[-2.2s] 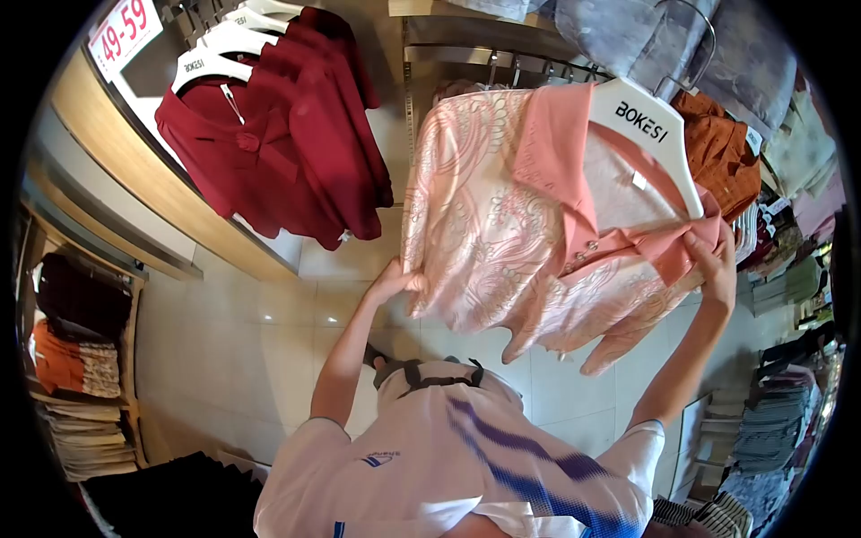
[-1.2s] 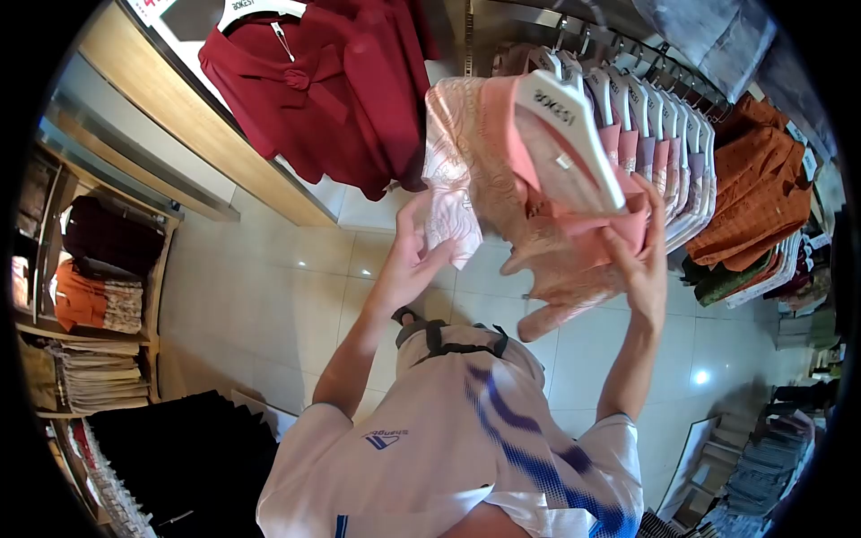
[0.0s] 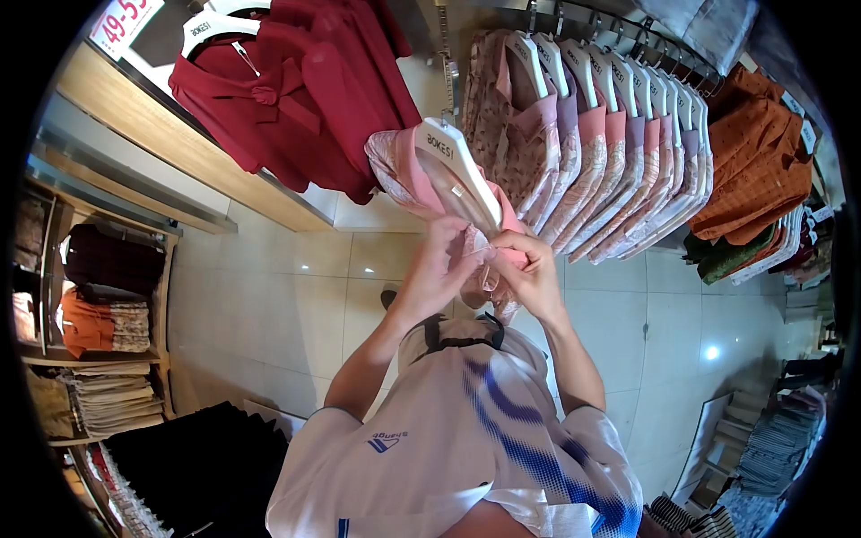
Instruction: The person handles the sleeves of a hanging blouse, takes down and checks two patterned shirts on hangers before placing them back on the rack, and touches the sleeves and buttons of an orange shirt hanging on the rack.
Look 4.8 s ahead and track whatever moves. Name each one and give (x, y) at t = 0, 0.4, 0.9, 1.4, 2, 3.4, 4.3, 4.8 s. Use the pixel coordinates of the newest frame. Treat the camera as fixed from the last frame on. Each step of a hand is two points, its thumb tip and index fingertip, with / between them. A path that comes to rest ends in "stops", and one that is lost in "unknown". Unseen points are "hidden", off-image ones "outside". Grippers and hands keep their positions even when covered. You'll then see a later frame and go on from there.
pink paisley shirt with coral collar on hanger: (457, 215) (470, 208) (469, 212) (467, 205) (456, 213) (508, 235) (493, 229) (523, 166)
left hand: (475, 254)/(458, 222) (450, 227)/(451, 220) (444, 213)/(444, 208) (448, 239)/(460, 231) (424, 240)/(417, 239) (492, 196)/(498, 184) (437, 187)/(443, 182) (426, 246)/(425, 240)
right hand: (491, 249)/(485, 253) (510, 235)/(505, 243) (503, 237)/(499, 245) (512, 225)/(509, 235) (542, 239)/(537, 231) (596, 279)/(585, 275) (612, 243)/(599, 244) (739, 169)/(717, 158)

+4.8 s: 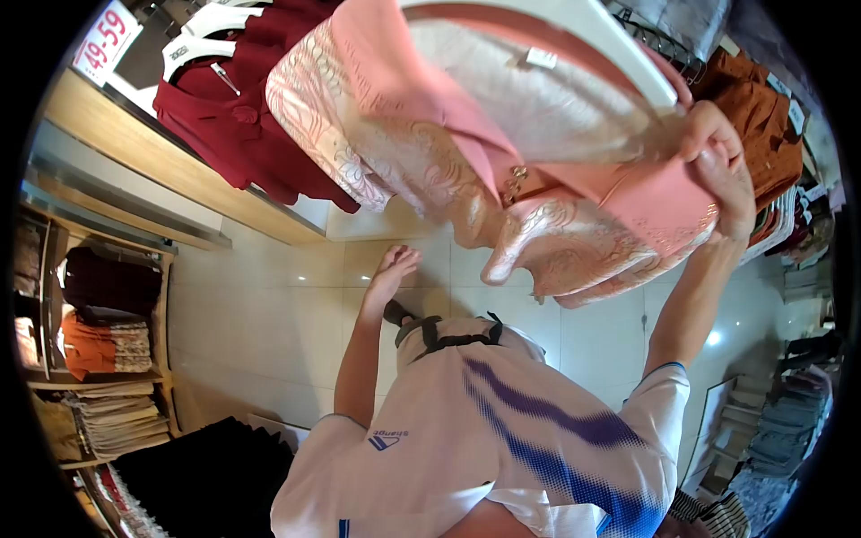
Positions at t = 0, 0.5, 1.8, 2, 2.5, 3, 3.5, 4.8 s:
pink paisley shirt with coral collar on hanger: (484, 175) (529, 137) (479, 203) (484, 222) (474, 224) (472, 224) (456, 205) (497, 182)
left hand: (413, 253)/(412, 248) (426, 216)/(437, 208) (465, 243)/(485, 244) (427, 232)/(447, 220) (363, 219)/(377, 215) (373, 218)/(375, 228) (471, 248)/(457, 204) (396, 184)/(358, 142)

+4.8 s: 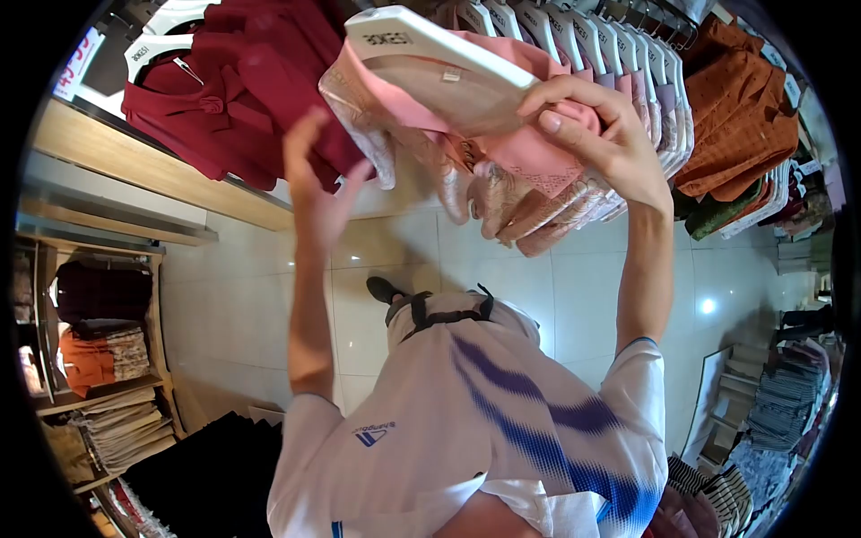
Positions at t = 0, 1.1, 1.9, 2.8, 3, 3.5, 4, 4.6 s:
pink paisley shirt with coral collar on hanger: (478, 148) (406, 128) (367, 112) (386, 152) (378, 163) (377, 174) (367, 187) (372, 185)
right hand: (544, 117)/(527, 109) (512, 223)/(524, 192) (514, 255)/(506, 218) (490, 238)/(493, 207) (486, 248)/(492, 203) (486, 241)/(488, 223) (494, 235)/(482, 249) (492, 232)/(481, 234)

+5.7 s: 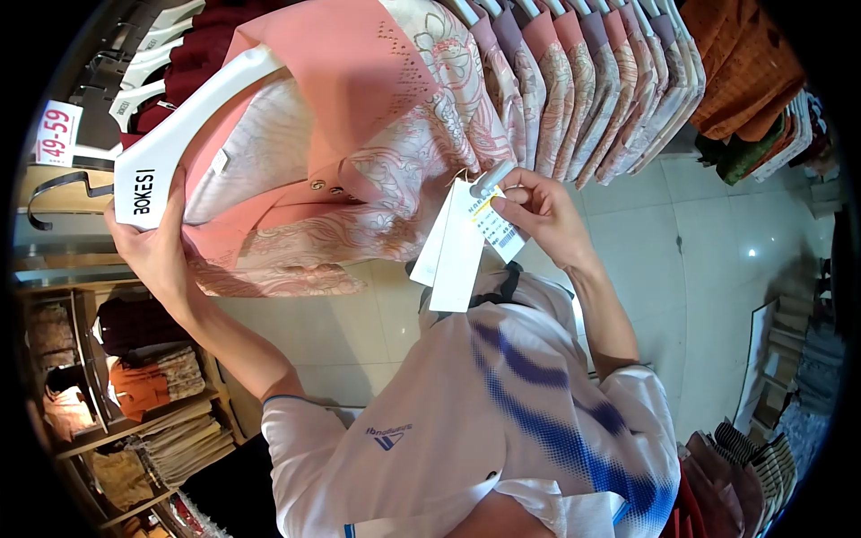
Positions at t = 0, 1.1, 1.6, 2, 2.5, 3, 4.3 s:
pink paisley shirt with coral collar on hanger: (343, 182) (345, 185) (356, 180) (348, 171) (352, 161) (362, 142) (359, 156)
left hand: (176, 175)/(142, 178) (170, 181)/(129, 189) (171, 170)/(135, 180) (153, 182)/(125, 183) (158, 164)/(127, 170) (130, 147)/(120, 120) (139, 145)/(137, 121)
right hand: (496, 203)/(489, 195) (464, 198)/(461, 194) (463, 204)/(462, 197) (475, 206)/(476, 183) (502, 188)/(491, 174) (506, 192)/(512, 220) (497, 195)/(479, 196)

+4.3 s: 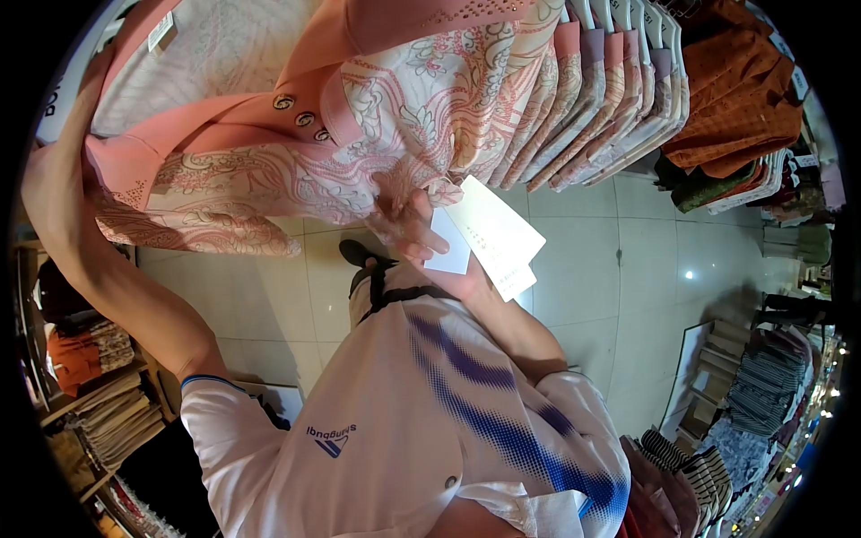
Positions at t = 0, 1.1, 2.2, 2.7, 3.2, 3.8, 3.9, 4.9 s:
pink paisley shirt with coral collar on hanger: (323, 128) (321, 124) (334, 142) (408, 188) (418, 110) (397, 47) (399, 52) (388, 48)
right hand: (460, 190)/(442, 190) (463, 186)/(427, 173) (470, 218)/(464, 192) (497, 213)/(502, 152) (472, 90)/(479, 52) (404, 10)/outside (402, 14)/outside (478, 223)/(478, 212)

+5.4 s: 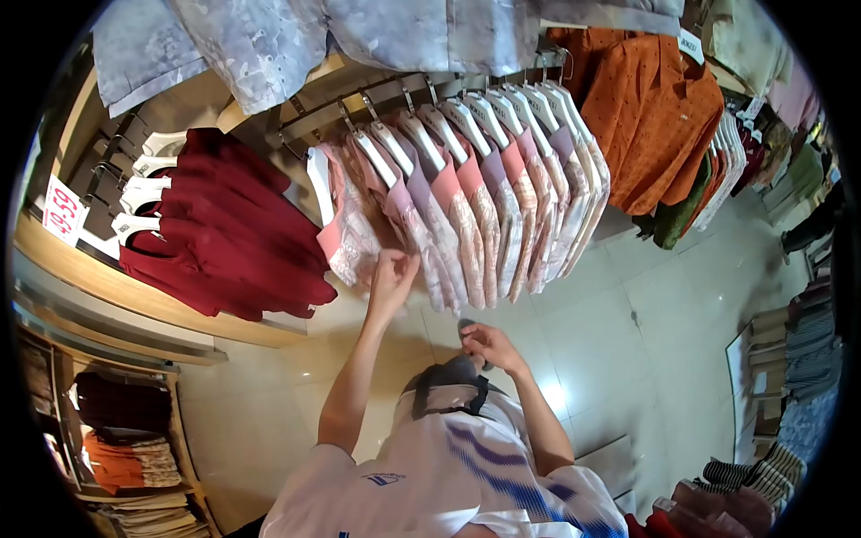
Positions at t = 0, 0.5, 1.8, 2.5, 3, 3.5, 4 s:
lavender floral shirt with purple collar on hanger: (428, 215) (428, 215) (418, 192) (578, 337) (546, 364) (388, 439) (269, 467)
floral shirt with mauve-pink collar on hanger: (402, 219) (388, 211) (365, 207) (390, 233) stops
left hand: (418, 260)/(409, 261) (404, 219)/(388, 214) (386, 231)/(363, 228) (467, 298)/(446, 261) (420, 366)/(391, 354) (256, 452)/(230, 445) (147, 470)/(140, 468)
right hand: (468, 340)/(465, 332) (451, 250)/(453, 230) (418, 195)/(420, 184) (675, 313)/(656, 290) (657, 273)/(635, 245) (506, 325)/(505, 294) (448, 377)/(438, 347)

